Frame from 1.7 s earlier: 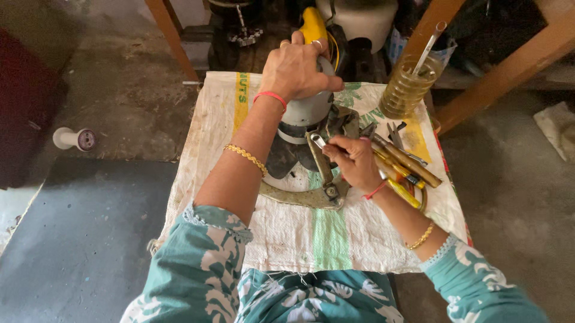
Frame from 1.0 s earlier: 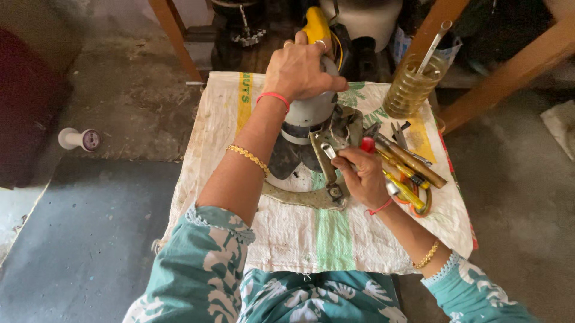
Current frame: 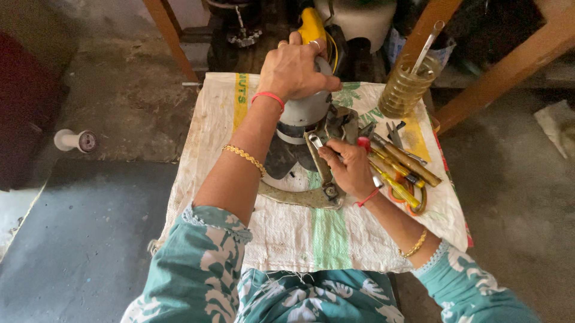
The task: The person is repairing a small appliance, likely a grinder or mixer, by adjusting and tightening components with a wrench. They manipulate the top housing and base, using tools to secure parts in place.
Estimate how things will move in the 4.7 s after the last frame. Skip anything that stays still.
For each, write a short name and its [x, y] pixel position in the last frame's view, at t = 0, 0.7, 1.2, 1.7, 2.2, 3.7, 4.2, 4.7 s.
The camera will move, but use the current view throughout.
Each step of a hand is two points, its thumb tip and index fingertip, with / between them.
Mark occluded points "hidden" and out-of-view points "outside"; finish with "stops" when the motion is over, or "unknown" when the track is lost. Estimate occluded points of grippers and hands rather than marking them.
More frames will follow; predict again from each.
exhaust fan with grey motor and metal frame: [301, 136] [301, 136] [302, 136] [302, 138] [303, 137] [293, 132] stops
silver ring wrench: [346, 161] [338, 164] [344, 164] [356, 165] [375, 140] [377, 182] stops
left hand: [337, 86]/[319, 47] [338, 86]/[320, 51] [337, 87]/[321, 52] [337, 87]/[320, 51] [338, 87]/[320, 49] [254, 108]/[240, 102] [250, 116]/[250, 137] [248, 113]/[251, 139]
right hand: [320, 149]/[326, 154] [321, 149]/[324, 159] [324, 150]/[329, 156] [330, 156]/[336, 155] [326, 151]/[334, 145] [357, 119]/[366, 107] [341, 97]/[330, 104] [351, 132]/[349, 112]

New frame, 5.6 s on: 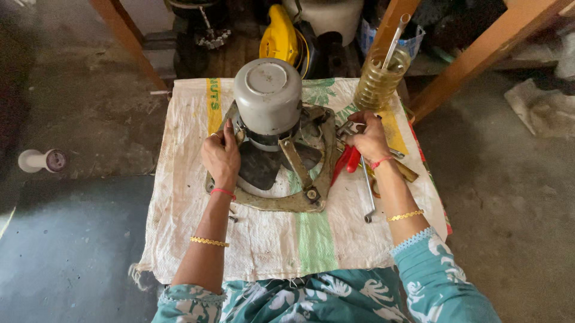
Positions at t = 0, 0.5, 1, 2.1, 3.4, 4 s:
silver ring wrench: [368, 182] [384, 163] [358, 168] stops
red-handled cutting pliers: [349, 154] [377, 135] [352, 143] [362, 145] stops
left hand: [229, 121]/[231, 142] [227, 121]/[228, 143] [227, 120]/[228, 142] [221, 107]/[223, 140] [211, 87]/[212, 95] [280, 138]/[276, 143]
right hand: [347, 140]/[353, 120] [377, 131]/[382, 108] [338, 121]/[332, 101] [306, 129]/[303, 118] [268, 168]/[280, 160] [320, 149]/[322, 152]

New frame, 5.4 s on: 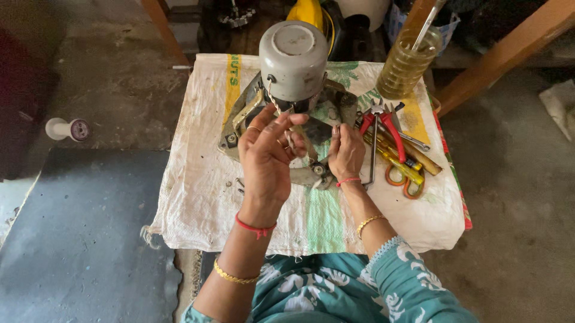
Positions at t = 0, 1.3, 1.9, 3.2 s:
left hand: [277, 121]/[280, 103] [315, 97]/[302, 12] [305, 92]/[335, 27] [308, 93]/[334, 32]
right hand: [335, 127]/[339, 135] [337, 129]/[341, 135] [289, 126]/[303, 127] [305, 114]/[312, 126]

